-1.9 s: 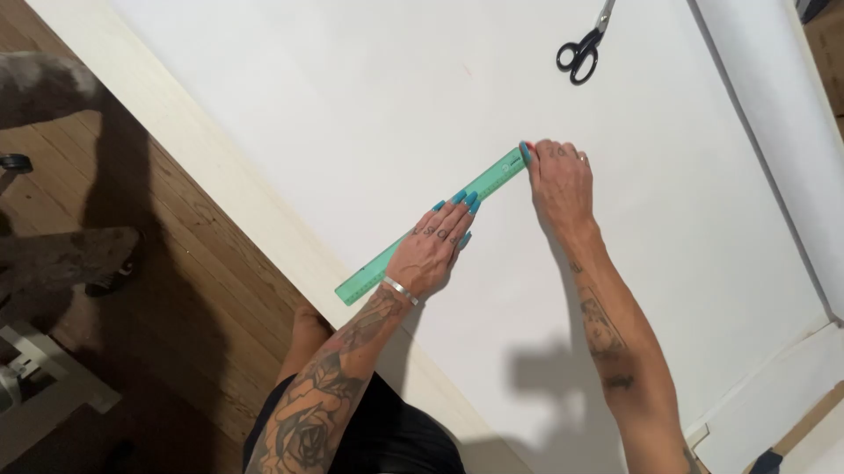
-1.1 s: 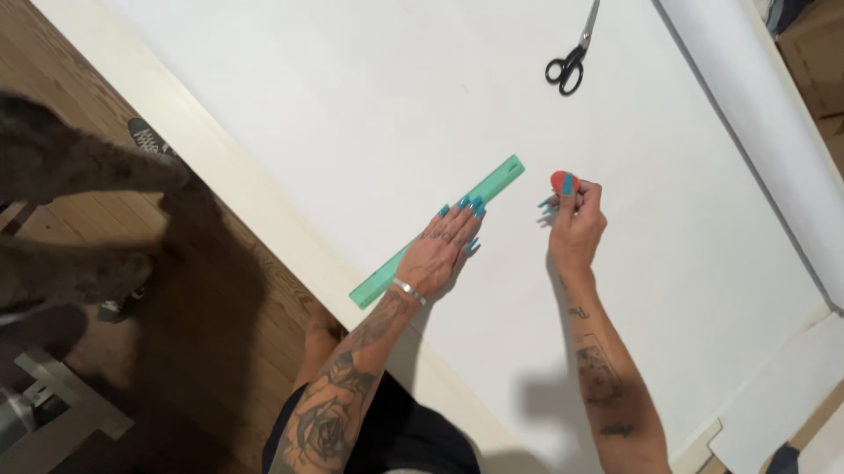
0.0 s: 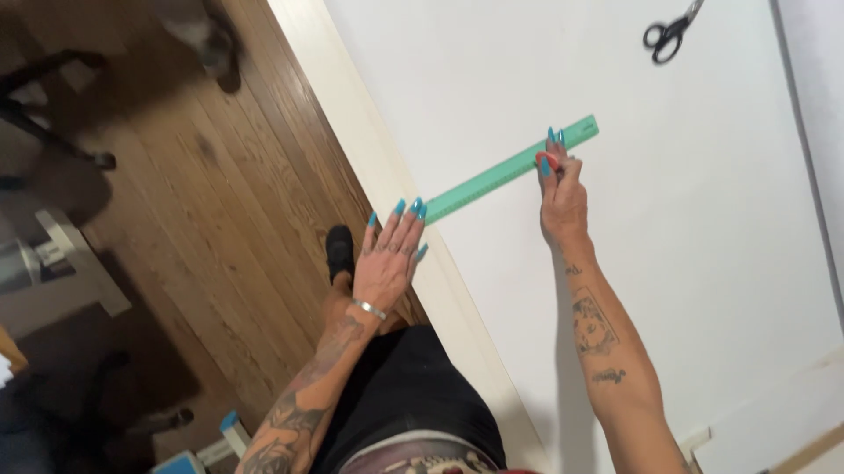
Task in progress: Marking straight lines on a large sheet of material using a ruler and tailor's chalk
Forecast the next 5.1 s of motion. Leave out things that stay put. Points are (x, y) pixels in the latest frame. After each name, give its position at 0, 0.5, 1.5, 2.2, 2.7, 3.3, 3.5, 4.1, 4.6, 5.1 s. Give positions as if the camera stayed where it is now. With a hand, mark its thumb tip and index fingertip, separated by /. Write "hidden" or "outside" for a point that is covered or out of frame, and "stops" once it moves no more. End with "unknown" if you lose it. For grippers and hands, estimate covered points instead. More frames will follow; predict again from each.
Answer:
green plastic ruler: (501, 174) (528, 240) (542, 273) (546, 275) stops
red tailor's chalk: (547, 162) (568, 227) (587, 261) stops
left hand: (427, 244)/(427, 213) (446, 312)/(452, 283) (449, 336)/(462, 312) (456, 338)/(468, 315) (455, 336)/(468, 313) (453, 336)/(467, 314) (452, 338)/(468, 315) (455, 337)/(471, 315) stops
right hand: (543, 161)/(553, 167) (562, 229)/(570, 231) (583, 263)/(586, 263) (587, 265)/(593, 267) stops

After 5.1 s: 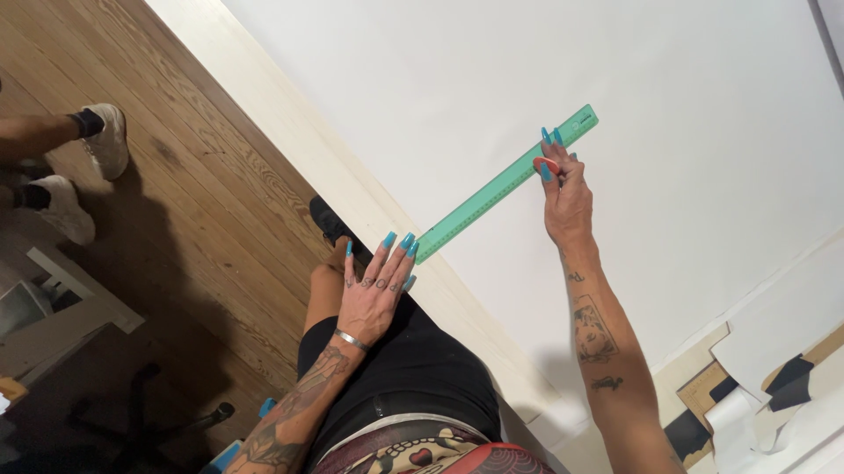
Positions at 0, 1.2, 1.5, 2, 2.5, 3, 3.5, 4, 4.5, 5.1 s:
green plastic ruler: (498, 191) (512, 175) (505, 178) (504, 178) (500, 179) (501, 182) (506, 188) (519, 230) (576, 297) (576, 300)
red tailor's chalk: (546, 166) (557, 162) (621, 116) (597, 115) (597, 111) (651, 127) (565, 172) (572, 197) (617, 271) (618, 271)
left hand: (410, 278)/(421, 250) (544, 180)/(554, 141) (547, 181)/(561, 147) (546, 175)/(561, 143) (552, 172)/(559, 142) (547, 178)/(557, 147) (450, 271)/(465, 240) (461, 312)/(458, 287) (501, 387)/(511, 366) (494, 390)/(506, 368)
right hand: (542, 168)/(548, 170) (562, 164)/(568, 157) (630, 116)/(636, 117) (603, 119)/(612, 120) (599, 114)/(609, 114) (651, 125)/(649, 129) (567, 177)/(569, 179) (564, 206)/(570, 207) (617, 280)/(622, 277) (621, 283)/(621, 273)

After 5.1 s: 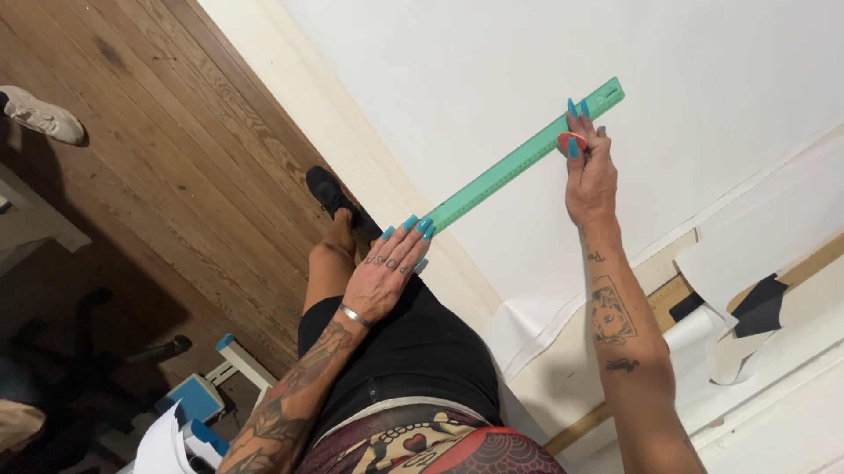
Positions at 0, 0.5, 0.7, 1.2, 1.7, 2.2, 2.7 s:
green plastic ruler: (514, 163) (513, 161) (514, 163) (515, 161) (550, 150) (530, 155) (527, 159)
red tailor's chalk: (571, 144) (571, 142) (570, 143) (571, 140) (579, 148) (580, 338) (570, 345)
left hand: (416, 267)/(430, 241) (415, 268)/(428, 240) (418, 265)/(430, 240) (438, 259)/(449, 228) (498, 197)/(527, 174) (485, 202)/(517, 179) (480, 202)/(513, 180)
right hand: (568, 143)/(572, 139) (567, 142)/(571, 140) (567, 142)/(571, 140) (567, 140)/(573, 133) (579, 154)/(582, 136) (582, 349)/(584, 350) (626, 428)/(644, 449)

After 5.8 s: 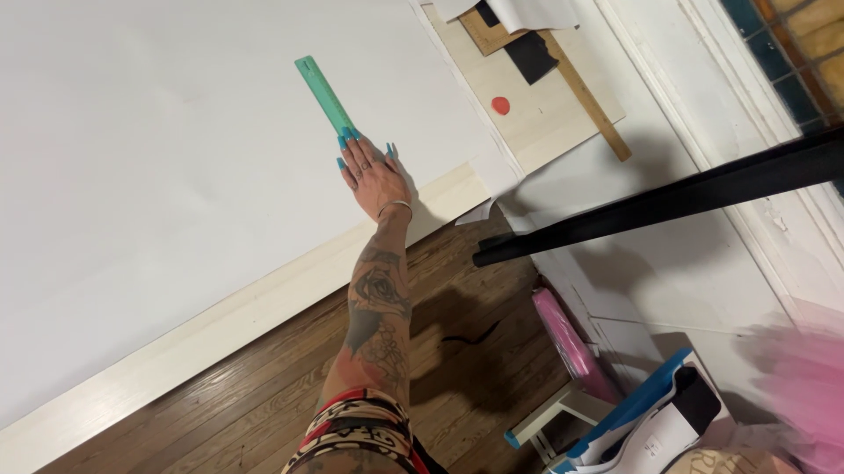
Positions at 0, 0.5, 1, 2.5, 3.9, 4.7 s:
red tailor's chalk: (500, 105) (500, 105) (500, 105) (292, 29) (299, 55) (287, 32)
left hand: (388, 156)/(358, 140) (387, 158)/(357, 140) (385, 157)/(353, 140) (374, 141)/(346, 126) (365, 128)/(340, 113) (352, 119)/(333, 99)

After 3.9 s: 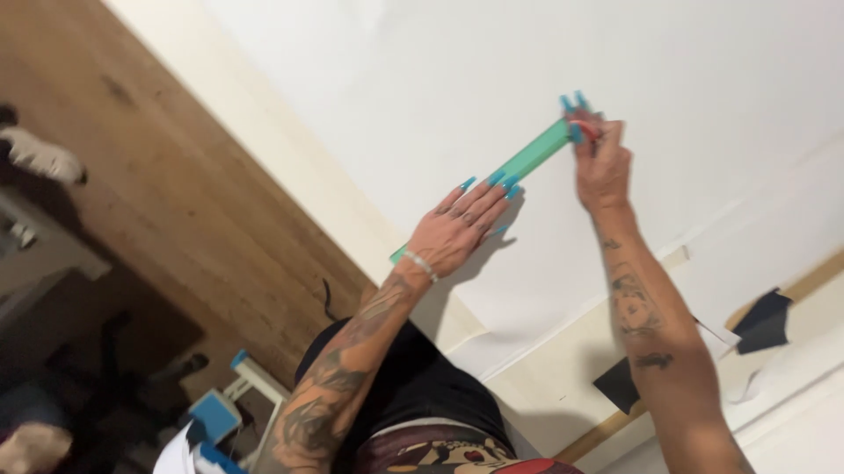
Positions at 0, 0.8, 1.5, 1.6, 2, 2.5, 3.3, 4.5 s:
red tailor's chalk: (584, 129) (620, 106) (600, 92) (601, 99) (602, 104) (644, 148) (574, 174) (580, 175)
left hand: (495, 230)/(509, 198) (510, 207)/(531, 180) (507, 206)/(529, 180) (508, 206)/(529, 180) (508, 205)/(529, 181) (510, 206)/(528, 182) (507, 193)/(530, 171) (477, 280)/(459, 240)
right hand: (575, 127)/(588, 130) (603, 109)/(619, 124) (590, 101)/(611, 113) (594, 108)/(613, 119) (594, 114)/(611, 121) (652, 144)/(643, 145) (576, 160)/(583, 165) (581, 164)/(588, 163)

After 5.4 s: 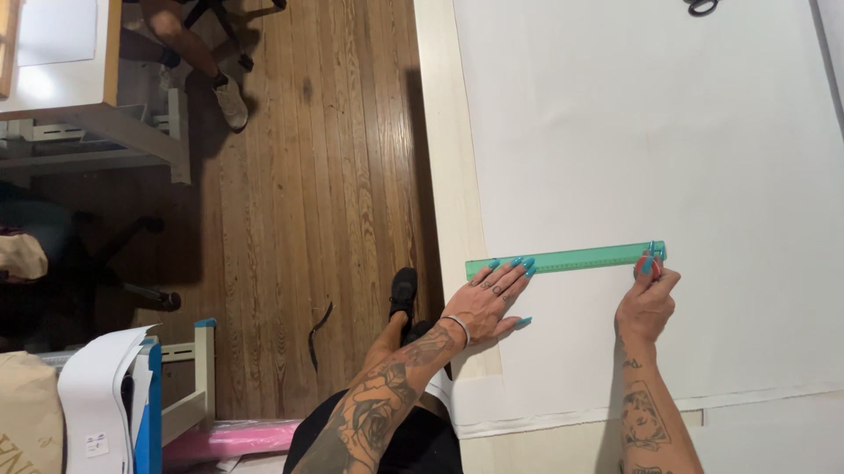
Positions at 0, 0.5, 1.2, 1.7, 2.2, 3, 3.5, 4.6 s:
green plastic ruler: (567, 261) (569, 259) (570, 262) (568, 256) (570, 264) (586, 349) (584, 360) (578, 357)
red tailor's chalk: (649, 267) (616, 257) (631, 283) (631, 260) (634, 269) (651, 358) (647, 372) (644, 369)
left hand: (520, 322)/(528, 277) (525, 323)/(529, 275) (527, 328)/(531, 278) (528, 320)/(529, 273) (526, 327)/(530, 280) (539, 422)/(547, 371) (536, 432)/(549, 381) (427, 361)/(422, 329)
right hand: (650, 263)/(651, 275) (616, 254)/(620, 266) (626, 280)/(629, 286) (631, 257)/(632, 266) (637, 263)/(634, 271) (650, 354)/(648, 362) (645, 366)/(644, 374) (641, 371)/(640, 373)

